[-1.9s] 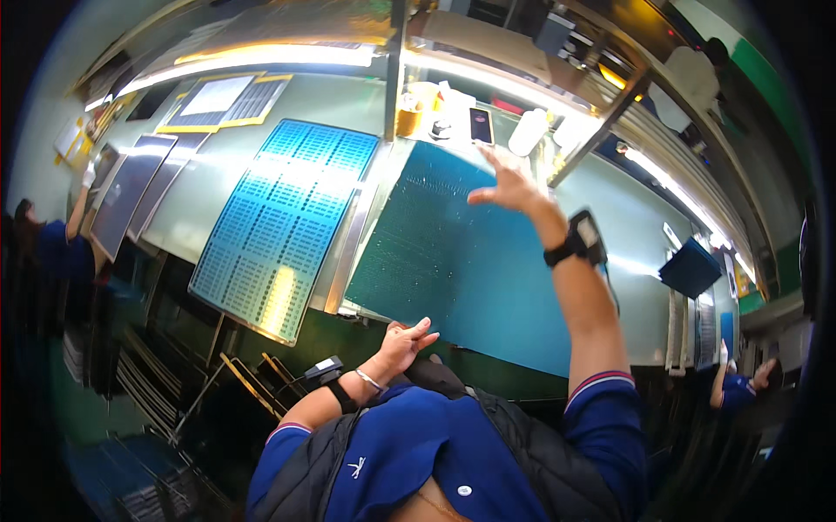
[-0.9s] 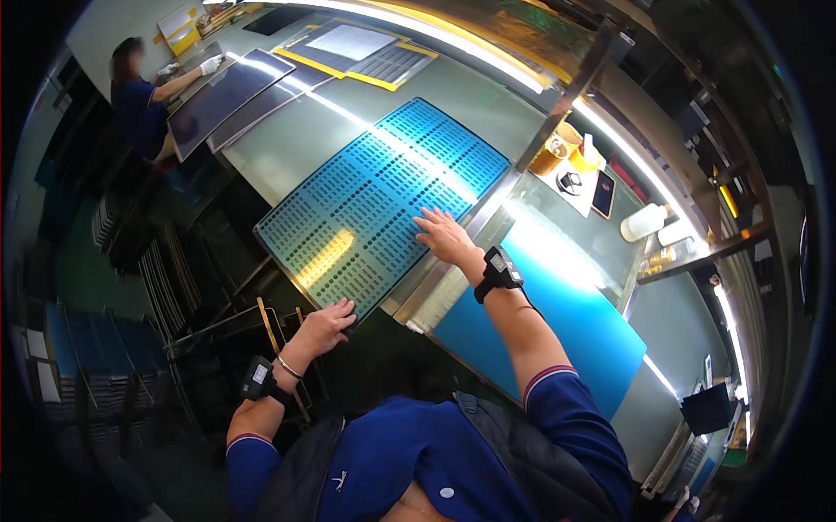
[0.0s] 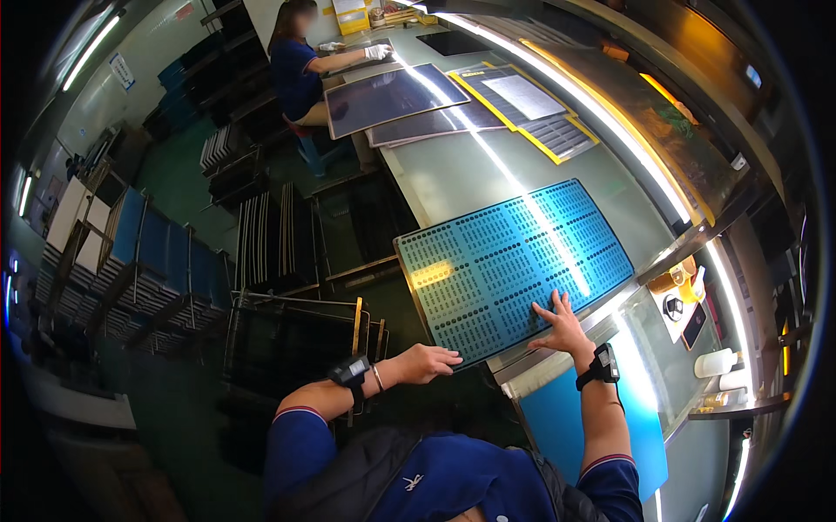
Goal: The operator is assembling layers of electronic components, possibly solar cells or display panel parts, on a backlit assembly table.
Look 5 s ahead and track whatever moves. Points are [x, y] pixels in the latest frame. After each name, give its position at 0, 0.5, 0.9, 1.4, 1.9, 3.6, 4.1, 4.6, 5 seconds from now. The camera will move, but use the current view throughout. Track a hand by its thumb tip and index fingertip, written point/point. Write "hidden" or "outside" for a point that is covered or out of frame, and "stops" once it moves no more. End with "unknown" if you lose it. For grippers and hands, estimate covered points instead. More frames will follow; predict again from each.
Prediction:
large blue panel: [607, 405] [607, 405] [607, 405] [607, 405] [607, 405] [581, 446] [598, 448] stops
large blue panel: [516, 270] [516, 270] [516, 270] [500, 250] [532, 261] stops
transparent film with black pattern: [516, 270] [521, 270] [525, 258] [590, 256] [601, 441] [587, 444] [617, 449] [623, 455] [625, 456]
left hand: [439, 371]/[448, 372] [435, 353]/[439, 355] [479, 371]/[487, 369] [515, 311]/[516, 289] [469, 382]/[468, 405] [509, 392]/[546, 388] [504, 388]/[540, 382] stops
right hand: [532, 350]/[534, 307] [525, 342]/[527, 302] [527, 317]/[522, 304] [565, 321]/[556, 294] [520, 477]/[523, 460] outside outside [654, 479]/[662, 472] [653, 479]/[659, 474]

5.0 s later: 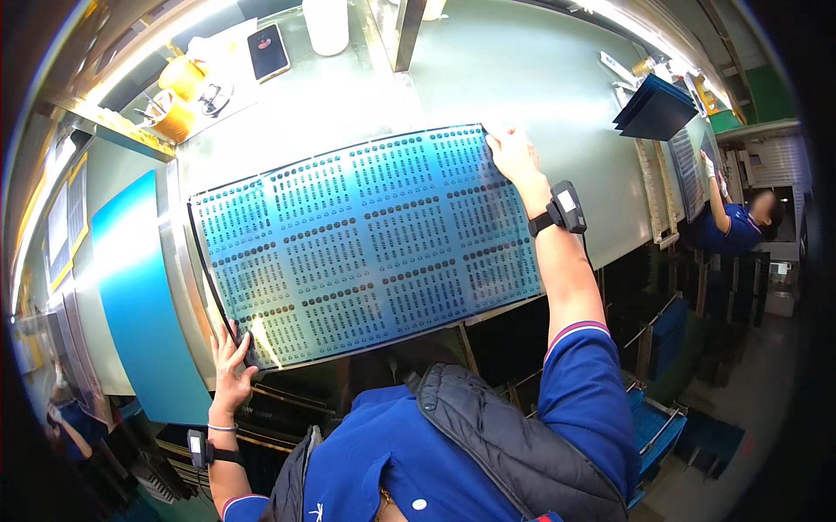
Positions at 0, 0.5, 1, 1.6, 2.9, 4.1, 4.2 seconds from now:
large blue panel: [372, 239] [364, 241] [343, 250] [349, 248] [304, 407] [294, 270] [294, 270]
large blue panel: [137, 300] [137, 300] [137, 300] [137, 300] [137, 300] [131, 414] [147, 403]
transparent film with black pattern: [372, 239] [365, 241] [353, 241] [349, 248] [321, 367] hidden hidden
transparent film with black pattern: hidden hidden hidden hidden hidden [129, 427] [146, 413]
left hand: [252, 373]/[249, 335] [262, 267]/[241, 241] [239, 212]/[215, 197] [248, 222]/[216, 209] [212, 417]/[210, 418] [192, 511]/[194, 511] [207, 498]/[208, 498]
right hand: [488, 139]/[487, 125] [485, 143]/[490, 122] [530, 275]/[550, 235] [492, 271]/[486, 229] [614, 290]/[623, 282] [325, 251]/[317, 224] [299, 274]/[287, 251]

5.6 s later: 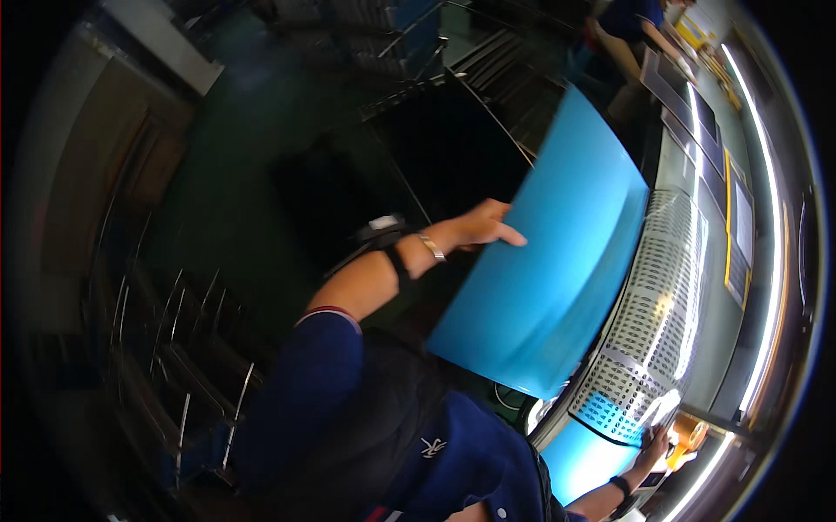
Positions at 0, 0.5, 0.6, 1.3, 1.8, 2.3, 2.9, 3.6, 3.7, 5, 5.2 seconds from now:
large blue panel: [555, 254] [253, 133] [261, 143] [297, 170] [308, 176] [317, 173] hidden hidden hidden hidden hidden
transparent film with black pattern: [653, 320] [658, 343] [668, 343] [659, 346] [661, 352] [655, 350] [639, 412] [602, 492] [601, 485] [551, 462] [557, 464]
left hand: [520, 243]/[529, 229] [269, 176]/[263, 166] [276, 181]/[268, 169] [315, 200]/[300, 182] [323, 201]/[312, 185] [323, 193]/[317, 178] [486, 223]/[503, 191] [651, 427]/[644, 425] [651, 417]/[644, 418] [590, 382]/[603, 407] [591, 376]/[603, 404]
right hand: [665, 420]/[659, 418] [652, 434]/[653, 428] [650, 433]/[653, 428] [646, 435]/[643, 428] [635, 413]/[633, 413] [619, 398]/[619, 399] [602, 481]/[612, 474] outside outside outside outside

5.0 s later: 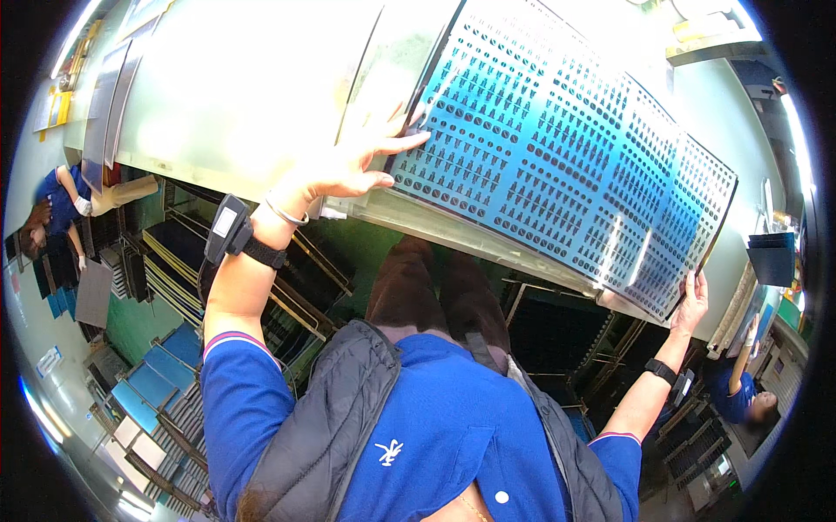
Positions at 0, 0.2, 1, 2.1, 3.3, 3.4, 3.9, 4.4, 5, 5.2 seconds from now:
large blue panel: [562, 163] [562, 163] [595, 163] [592, 157] [605, 179] [595, 179] [609, 170] [582, 213] [669, 266] [775, 227]
transparent film with black pattern: [562, 163] [565, 156] [593, 162] [586, 158] [614, 182] [605, 181] [608, 170] [581, 211] [679, 284] [765, 205]
left hand: [393, 186]/[434, 139] [386, 183]/[430, 137] [361, 187]/[404, 149] [441, 181]/[459, 133] [495, 26]/[479, 10] [491, 33]/[475, 12] [433, 81]/[408, 37] [407, 238]/[389, 198] [49, 173]/[88, 74] unknown
right hand: [691, 275]/[697, 266] [692, 279]/[696, 267] [700, 178]/[704, 172] [693, 179]/[706, 173] [620, 286]/[641, 251] [603, 244]/[613, 210] [694, 241]/[707, 227] [612, 343]/[637, 322] [683, 322]/[687, 314] [743, 305]/[738, 304]

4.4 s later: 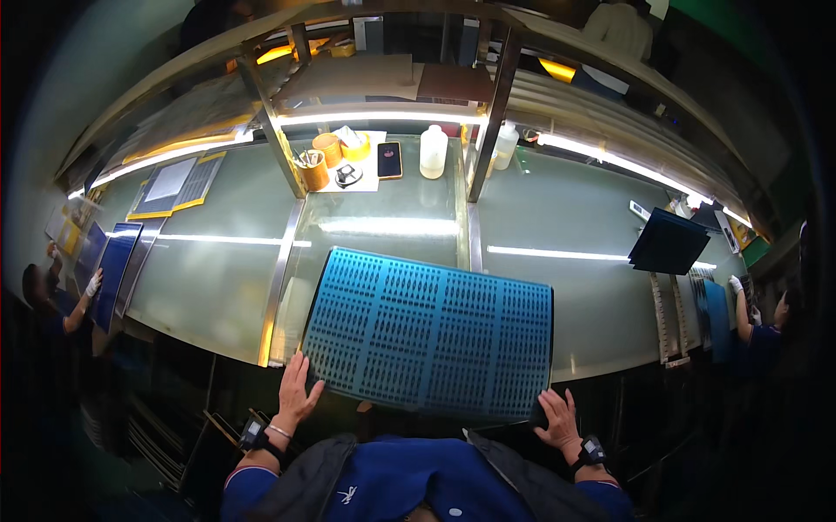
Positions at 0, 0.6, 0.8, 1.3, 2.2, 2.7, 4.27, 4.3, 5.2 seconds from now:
large blue panel: [431, 337] [410, 316] [539, 229] [613, 34] hidden hidden hidden hidden hidden
transparent film with black pattern: [431, 337] [410, 316] [539, 229] [613, 34] hidden hidden hidden hidden hidden
small blue panel with patterned film: hidden hidden hidden hidden hidden hidden [457, 344] [444, 344] [258, 289]
left hand: [320, 384]/[304, 358] [178, 270]/[188, 254] [88, 49]/[144, 26] [237, 347]/[233, 334] [334, 367]/[316, 332] [339, 363]/[318, 344] [403, 378]/[411, 373] [394, 374]/[401, 369] [278, 341]/[264, 321]
right hand: [537, 425]/[543, 395] [552, 360]/[551, 353] [598, 304]/[599, 307] [628, 87]/[631, 88] [498, 348]/[525, 333] [496, 347]/[526, 330] [436, 448]/[438, 437] [432, 454]/[438, 441] [460, 474]/[466, 468]

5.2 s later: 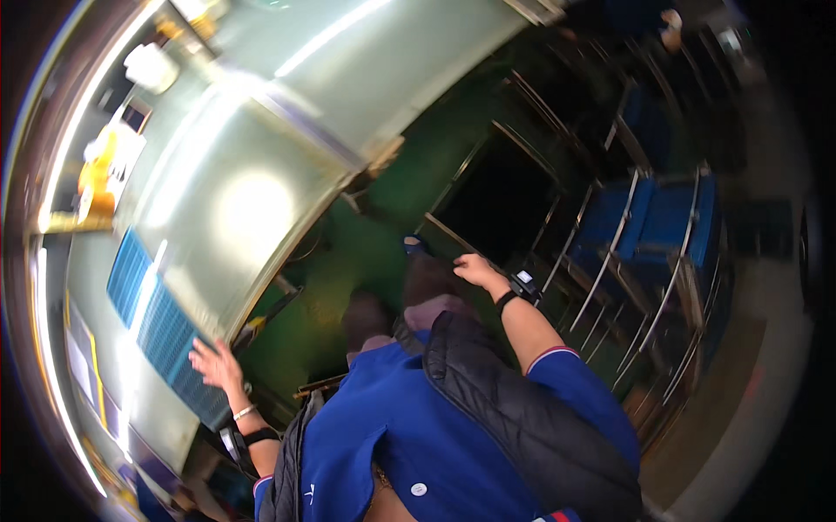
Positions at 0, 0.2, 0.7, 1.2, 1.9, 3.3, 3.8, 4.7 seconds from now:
small blue panel with patterned film: [163, 326] [154, 314] hidden hidden [164, 344] stops
small plain blue panel: hidden hidden hidden hidden [596, 95] [250, 201] [281, 128] [229, 221]
left hand: [215, 339]/[193, 340] [197, 315]/[181, 312] [246, 228]/[224, 217] [246, 226]/[224, 216] [289, 219]/[263, 209] [244, 397]/[257, 403] [259, 378]/[218, 367] [253, 397]/[248, 393]
right hand: [455, 271]/[455, 262] [465, 254]/[463, 249] [472, 191]/[475, 195] [473, 195]/[474, 200] [644, 134]/[637, 135] [284, 209]/[285, 218] [328, 109]/[323, 101] [178, 270]/[154, 266]

